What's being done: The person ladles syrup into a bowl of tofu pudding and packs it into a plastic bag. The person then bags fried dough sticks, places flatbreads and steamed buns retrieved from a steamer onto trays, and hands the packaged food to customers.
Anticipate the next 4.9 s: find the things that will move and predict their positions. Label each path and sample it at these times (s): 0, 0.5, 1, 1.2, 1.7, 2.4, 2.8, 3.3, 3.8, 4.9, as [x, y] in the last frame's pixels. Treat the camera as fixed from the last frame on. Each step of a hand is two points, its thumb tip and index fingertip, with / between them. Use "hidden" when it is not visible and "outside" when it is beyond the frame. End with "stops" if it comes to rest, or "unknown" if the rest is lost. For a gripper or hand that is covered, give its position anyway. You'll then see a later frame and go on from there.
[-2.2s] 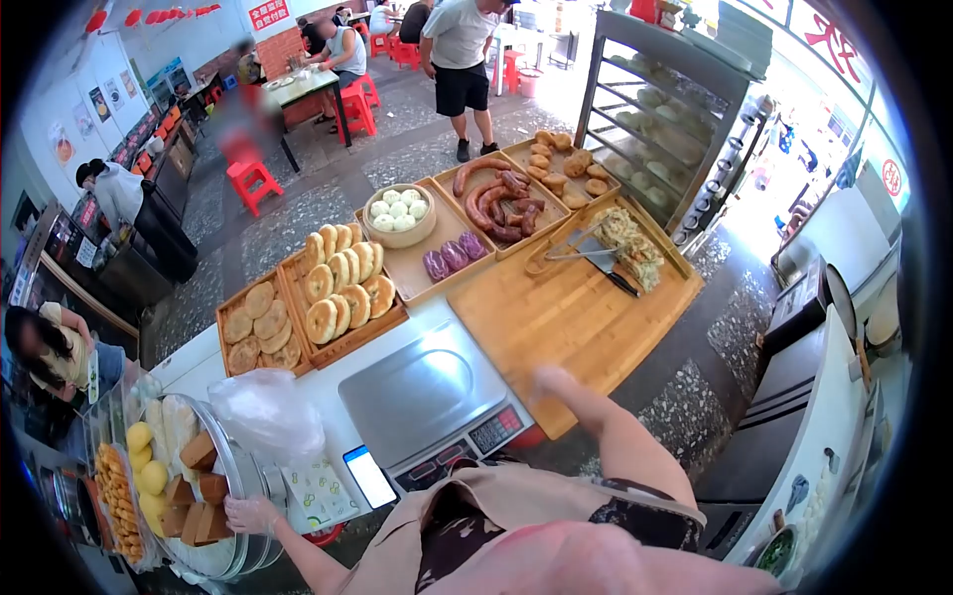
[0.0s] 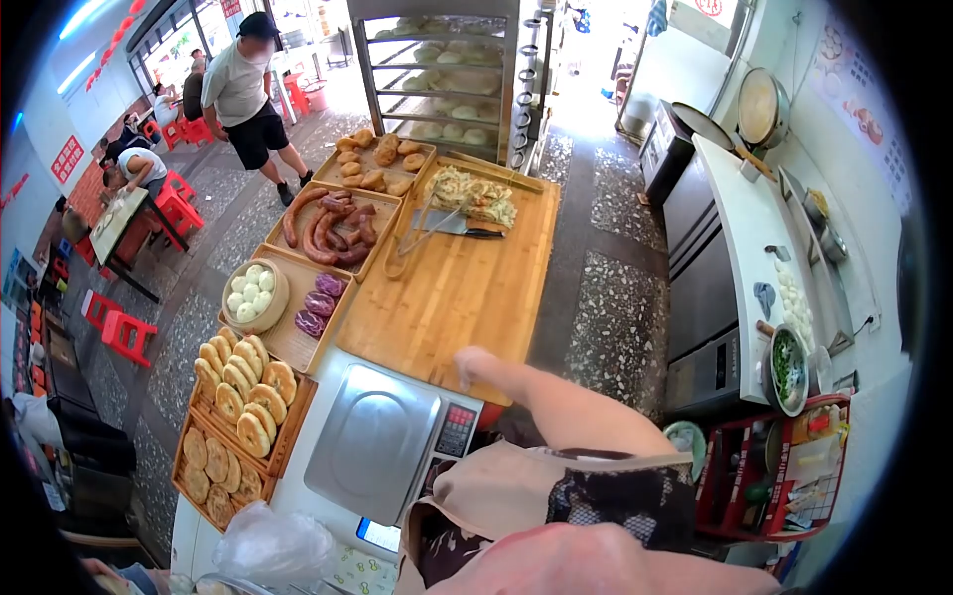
right hand: [466, 389]/[470, 375] [467, 387]/[470, 375] [466, 387]/[470, 374] [463, 384]/[466, 369] [463, 385]/[469, 373] [459, 386]/[467, 372] [546, 343]/[549, 341] [595, 277]/[590, 274] [534, 159]/[529, 156] outside

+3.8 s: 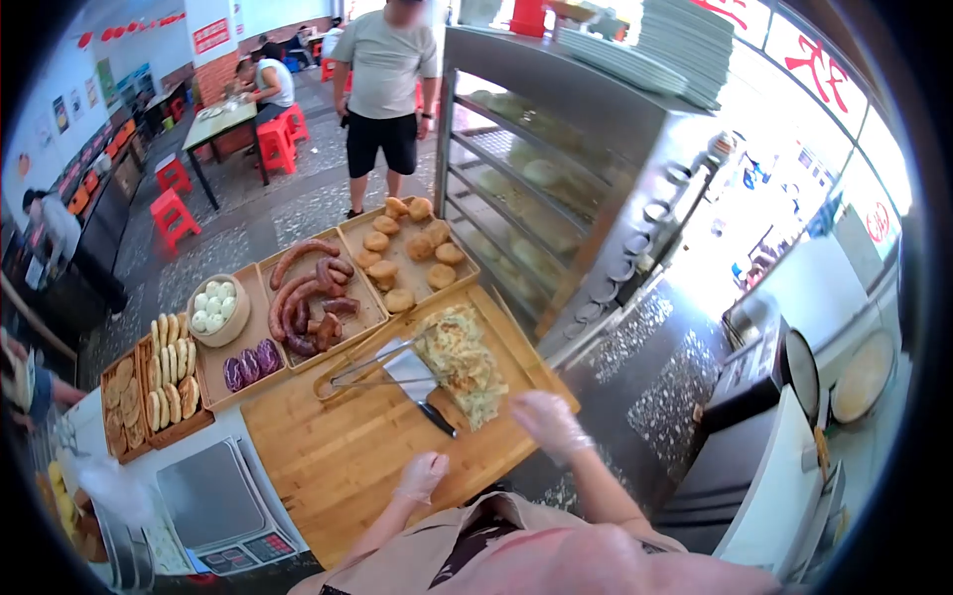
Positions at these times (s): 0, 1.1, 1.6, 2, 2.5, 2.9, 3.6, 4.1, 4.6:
white rectangular tray: hidden hidden hidden [666, 81] [787, 174] [774, 207] [481, 435] [413, 434] [400, 432]
left hand: [444, 458]/[441, 468] [421, 456]/[433, 469] [419, 455]/[432, 468] [417, 450]/[428, 464] [411, 446]/[420, 460] [412, 448]/[423, 461] [449, 454]/[454, 449] [392, 458]/[398, 448] [409, 460]/[399, 448]
right hand: [515, 413]/[516, 400] [676, 81]/[674, 71] [684, 81]/[678, 65] [681, 82]/[684, 74] [788, 221]/[803, 213] [811, 299]/[820, 296] [537, 424]/[529, 423] [565, 337]/[593, 287] [582, 317]/[613, 283]

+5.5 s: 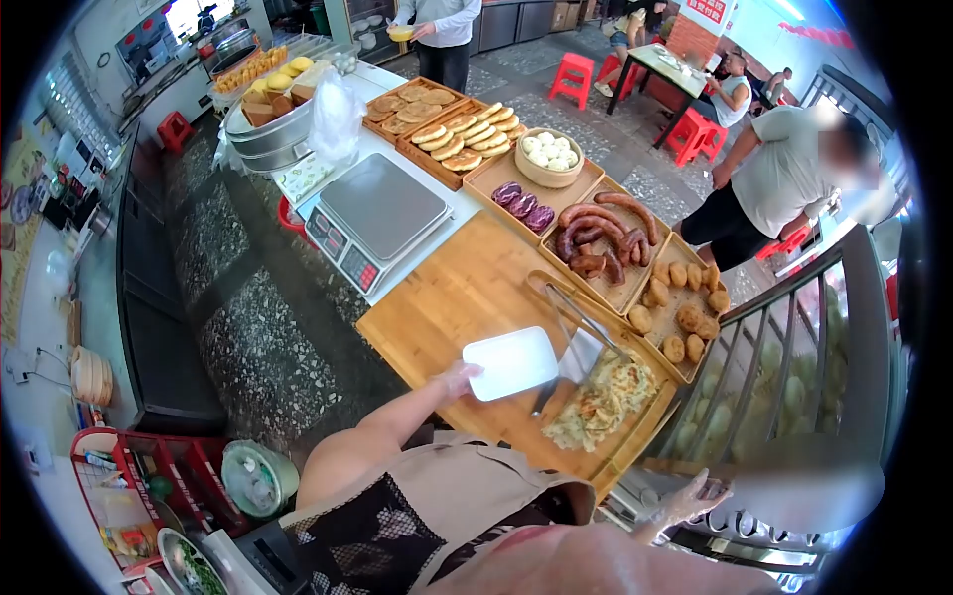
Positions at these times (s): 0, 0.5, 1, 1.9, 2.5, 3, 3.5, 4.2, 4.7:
white rectangular tray: [509, 363] [511, 362] [508, 359] [500, 341] stops
clear plastic bag: hidden hidden hidden [330, 106] [333, 75] [397, 217] [398, 221] [389, 205] [391, 208]
left hand: [485, 370]/[489, 364] [486, 369]/[485, 363] [485, 365]/[486, 365] [333, 79]/[333, 71] [319, 24]/[321, 22] [363, 158]/[365, 160] [376, 172]/[396, 162] [350, 160]/[374, 155] [310, 99]/[311, 92]
right hand: [708, 474]/[729, 489] [676, 437]/[685, 435] [526, 382]/[530, 376] [368, 216]/[375, 215] [337, 67]/[342, 50] [399, 192]/[414, 183] [370, 215]/[383, 184] [389, 90]/[391, 98] [375, 74]/[376, 79]

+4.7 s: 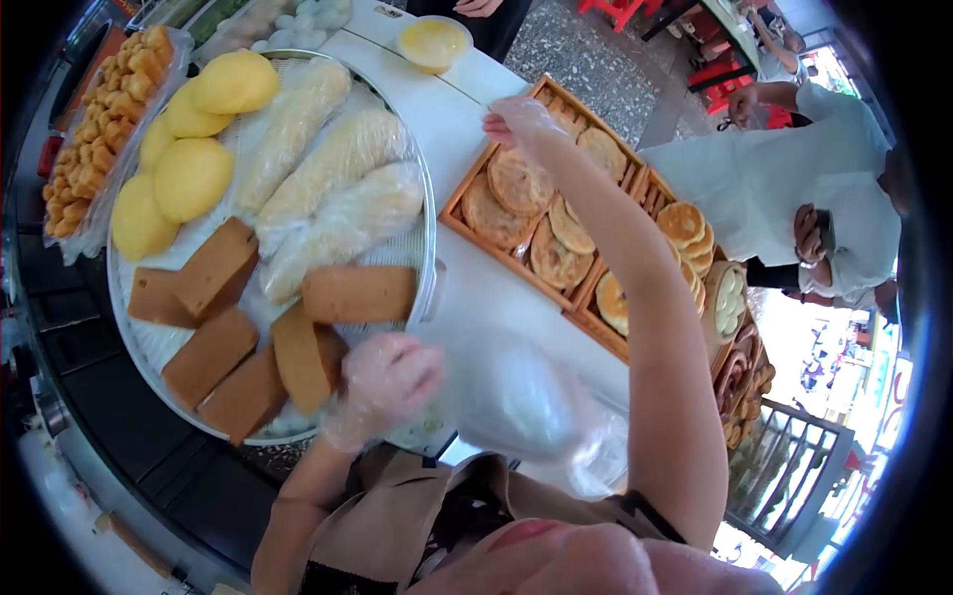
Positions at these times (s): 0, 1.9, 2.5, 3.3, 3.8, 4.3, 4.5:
clear plastic bag: [596, 454] [596, 454] [601, 459] [627, 488] [633, 505] [653, 545] [665, 543]
lidded bowl of yellow pudding: [433, 43] hidden [611, 465] [630, 487] [638, 506] [653, 546] [663, 545]
left hand: [437, 372]/[435, 357] [520, 463]/[556, 452] [577, 462]/[587, 454] [613, 485]/[622, 467] [628, 489]/[623, 487] [655, 530]/[656, 522] [658, 526]/[661, 518]
right hand: [490, 104]/[488, 112] [717, 389]/[714, 385] [623, 481]/[625, 484] [654, 485]/[671, 474] [659, 486]/[650, 486] [674, 518]/[665, 520] [687, 521]/[674, 521]

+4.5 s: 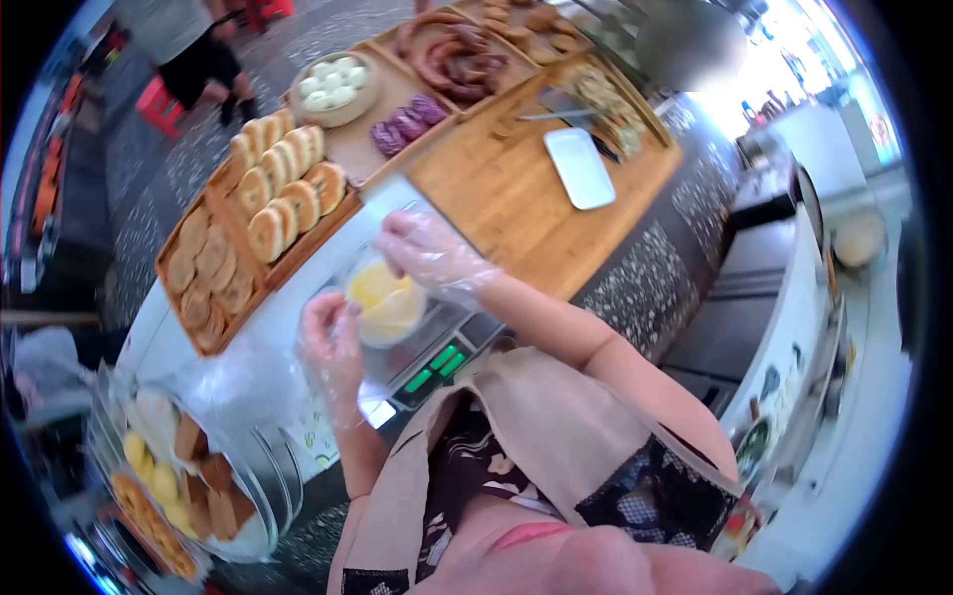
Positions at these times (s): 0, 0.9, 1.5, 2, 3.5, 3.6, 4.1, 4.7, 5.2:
white rectangular tray: [579, 167] [622, 173] [774, 137] [755, 65] [720, 17] [719, 18] [726, 14] [733, 26] [723, 22]
clear plastic bag: [380, 297] [564, 250] hidden hidden hidden hidden hidden hidden hidden
lidded bowl of yellow pudding: [384, 300] [565, 251] hidden hidden hidden hidden hidden hidden hidden
left hand: [345, 306]/[334, 301] [610, 200]/[605, 202] [763, 138]/[760, 140] [752, 79]/[749, 79] outside outside [701, 2]/outside [707, 6]/outside [729, 28]/[722, 25]
right hand: [380, 243]/[392, 256] [740, 196]/[734, 197] [778, 156]/[771, 155] [765, 79]/[760, 80] [729, 29]/[724, 28] [728, 30]/[723, 29] [735, 30]/[732, 31] stops

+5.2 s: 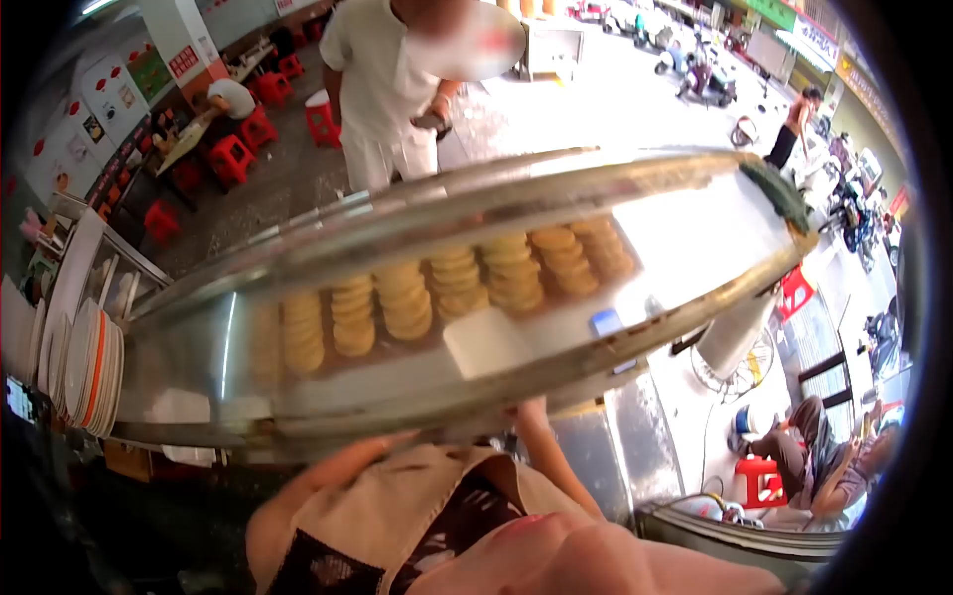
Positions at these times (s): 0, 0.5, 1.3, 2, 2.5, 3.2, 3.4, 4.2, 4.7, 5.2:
white rectangular tray: [488, 345] [395, 374] [388, 364] [549, 329] [556, 317] [540, 351] [534, 337] [544, 345] [536, 325] [361, 414]
round flatbread with green filling: hidden hidden hidden hidden [496, 213] [476, 241] [469, 251] [542, 339] [535, 320] [357, 396]
round golden flatbread: hidden hidden hidden hidden hidden hidden hidden [501, 227] [492, 227] [368, 423]
left hand: [425, 388]/[420, 370] [367, 425]/[368, 413] [361, 397]/[366, 389] [497, 216]/[487, 214] [489, 208]/[482, 204] [483, 320]/[476, 315] [465, 376]/[462, 373] [500, 228]/[488, 219] [482, 227]/[482, 221] [316, 451]/[304, 431]
right hand: [524, 379]/[512, 386] [420, 411]/[424, 405] [411, 412]/[417, 402] [547, 370]/[545, 365] [553, 353]/[552, 346] [556, 370]/[547, 370] [548, 379]/[548, 378] [555, 379]/[547, 373] [551, 348]/[542, 341] [406, 435]/[403, 427]

